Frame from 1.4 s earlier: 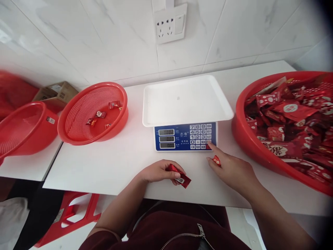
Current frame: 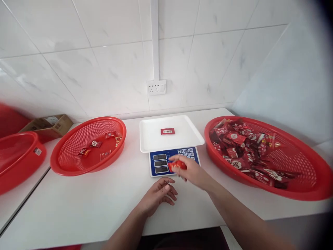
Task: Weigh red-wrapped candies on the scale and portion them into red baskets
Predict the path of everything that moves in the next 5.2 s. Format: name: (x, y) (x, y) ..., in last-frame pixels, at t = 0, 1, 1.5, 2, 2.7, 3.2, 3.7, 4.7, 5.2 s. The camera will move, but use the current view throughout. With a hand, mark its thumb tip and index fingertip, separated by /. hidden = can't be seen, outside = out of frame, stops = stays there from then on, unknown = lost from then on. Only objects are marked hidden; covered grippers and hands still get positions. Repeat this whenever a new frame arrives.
orange-red wrapped candy: (177, 165) (168, 135) stops
red candy packet with gold print: hidden hidden hidden hidden hidden hidden hidden (176, 164) (172, 143)
red candy packet with black and white characters: hidden hidden hidden hidden hidden (281, 128) (253, 145) (185, 188) (161, 194)
left hand: (169, 185)/(174, 183) (173, 191)/(176, 186) (177, 191)/(178, 186) (176, 189)/(178, 185) (176, 190)/(178, 185) (177, 189)/(178, 185) (191, 196)/(193, 190) (185, 169)/(173, 154) (158, 175)/(157, 168)
right hand: (171, 167)/(167, 160) (183, 147)/(182, 132) (261, 159)/(259, 156) unknown

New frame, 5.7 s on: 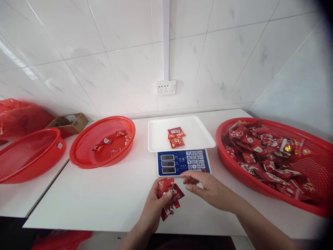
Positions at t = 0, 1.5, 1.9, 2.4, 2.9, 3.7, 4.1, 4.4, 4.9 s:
red candy packet with gold lettering: (166, 185) (175, 191) (177, 196) (181, 198) (183, 198) (182, 190) (168, 156) (164, 141) (164, 141)
dark red candy packet with white picture: (176, 192) (190, 200) (190, 204) (195, 210) (196, 210) (199, 200) (196, 198) (198, 202) (190, 195)
red candy packet with black and white characters: (168, 208) (175, 214) (177, 217) (178, 219) (179, 217) (177, 213) (165, 177) (172, 173) (179, 206)
left hand: (172, 190)/(167, 180) (175, 190)/(176, 185) (179, 195)/(180, 187) (183, 200)/(187, 196) (182, 199)/(186, 200) (182, 196)/(183, 197) (165, 160)/(168, 160) (172, 157)/(161, 147) (188, 203)/(186, 190)
right hand: (185, 184)/(179, 178) (192, 195)/(194, 198) (189, 199)/(186, 199) (189, 197)/(192, 205) (189, 198)/(192, 206) (194, 187)/(192, 195) (193, 185)/(187, 186) (198, 189)/(190, 190) (193, 191)/(187, 190)

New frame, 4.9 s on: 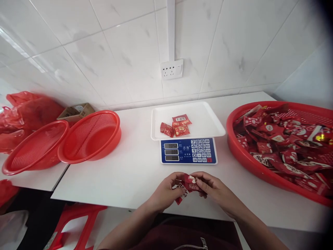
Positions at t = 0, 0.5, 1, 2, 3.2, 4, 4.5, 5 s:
red candy packet with gold print: (181, 131) (181, 131) (181, 131) (181, 131) (181, 131) (181, 131) (178, 124) (170, 116)
dark red candy packet with white picture: (192, 183) (194, 175) (200, 124) (194, 126) stops
red candy packet with black and white characters: (180, 192) (184, 191) (184, 194) (186, 194) (187, 189) (186, 190) stops
round red plastic basket: (90, 136) (90, 136) (90, 136) (90, 136) (89, 138) (117, 131) stops
left hand: (189, 190)/(188, 177) (189, 196)/(187, 176) (187, 200)/(187, 182) (190, 196)/(184, 186) (119, 141)/(113, 137) (179, 133)/(174, 121) (185, 128)/(181, 118) (176, 118)/(170, 111)
right hand: (195, 179)/(189, 177) (195, 178)/(193, 171) (203, 131)/(200, 120) (185, 190)/(193, 196) (186, 184)/(196, 193) stops

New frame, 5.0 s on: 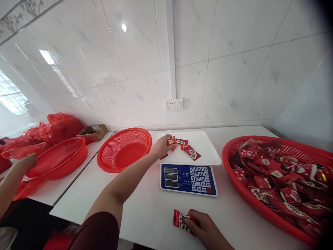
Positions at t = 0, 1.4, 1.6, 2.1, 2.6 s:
red candy packet with white label: (181, 142) hidden hidden (139, 138) (125, 144)
dark red candy packet with white picture: (192, 153) (192, 151) (186, 145) hidden hidden
left hand: (176, 144)/(172, 137) (197, 149)/(190, 147) (190, 143)/(184, 142) (142, 134)/(140, 133) (141, 165)/(142, 157)

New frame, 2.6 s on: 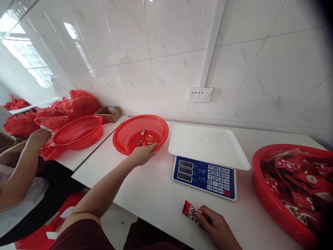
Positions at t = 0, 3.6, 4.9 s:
red candy packet with black and white characters: (193, 212) (202, 138) (202, 138)
round red plastic basket: (141, 135) (130, 124) (130, 124)
bunch of red candy packets: hidden outside (212, 136)
left hand: (156, 151)/(156, 144) (198, 188)/(197, 189) (198, 192)/(197, 191)
right hand: (193, 211)/(201, 224) outside (209, 127)/(215, 126)

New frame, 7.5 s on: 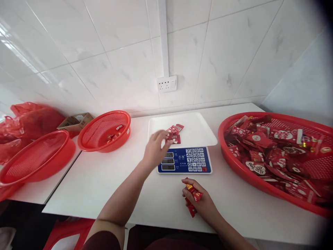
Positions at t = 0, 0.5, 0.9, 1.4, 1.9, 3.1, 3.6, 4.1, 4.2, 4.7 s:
slim red wrapped candy: (196, 194) (193, 200) (196, 193) (199, 183) (191, 180) (185, 136) stops
small red and gold candy: hidden hidden hidden (178, 191) (187, 197) (174, 197) (174, 187) (174, 193) (171, 189) (173, 195)
small red wrapped candy: hidden hidden hidden (198, 171) (192, 168) (190, 142) (191, 180) (187, 189) (188, 188) (190, 190)
left hand: (172, 143)/(171, 134) (191, 202)/(189, 181) (191, 198)/(200, 195) (175, 176)/(178, 177) (179, 171)/(191, 179) (176, 186)/(177, 178) (182, 190)/(171, 166) (187, 200)/(178, 173) (180, 192)/(172, 169) (179, 204)/(177, 178)
right hand: (184, 188)/(182, 182) (181, 199)/(177, 193) (183, 201)/(178, 200) (200, 170)/(195, 168) (196, 168)/(188, 160) (186, 144)/(182, 134) (187, 180)/(185, 177) (182, 186)/(185, 194) (186, 182)/(188, 190) (187, 182)/(189, 190)

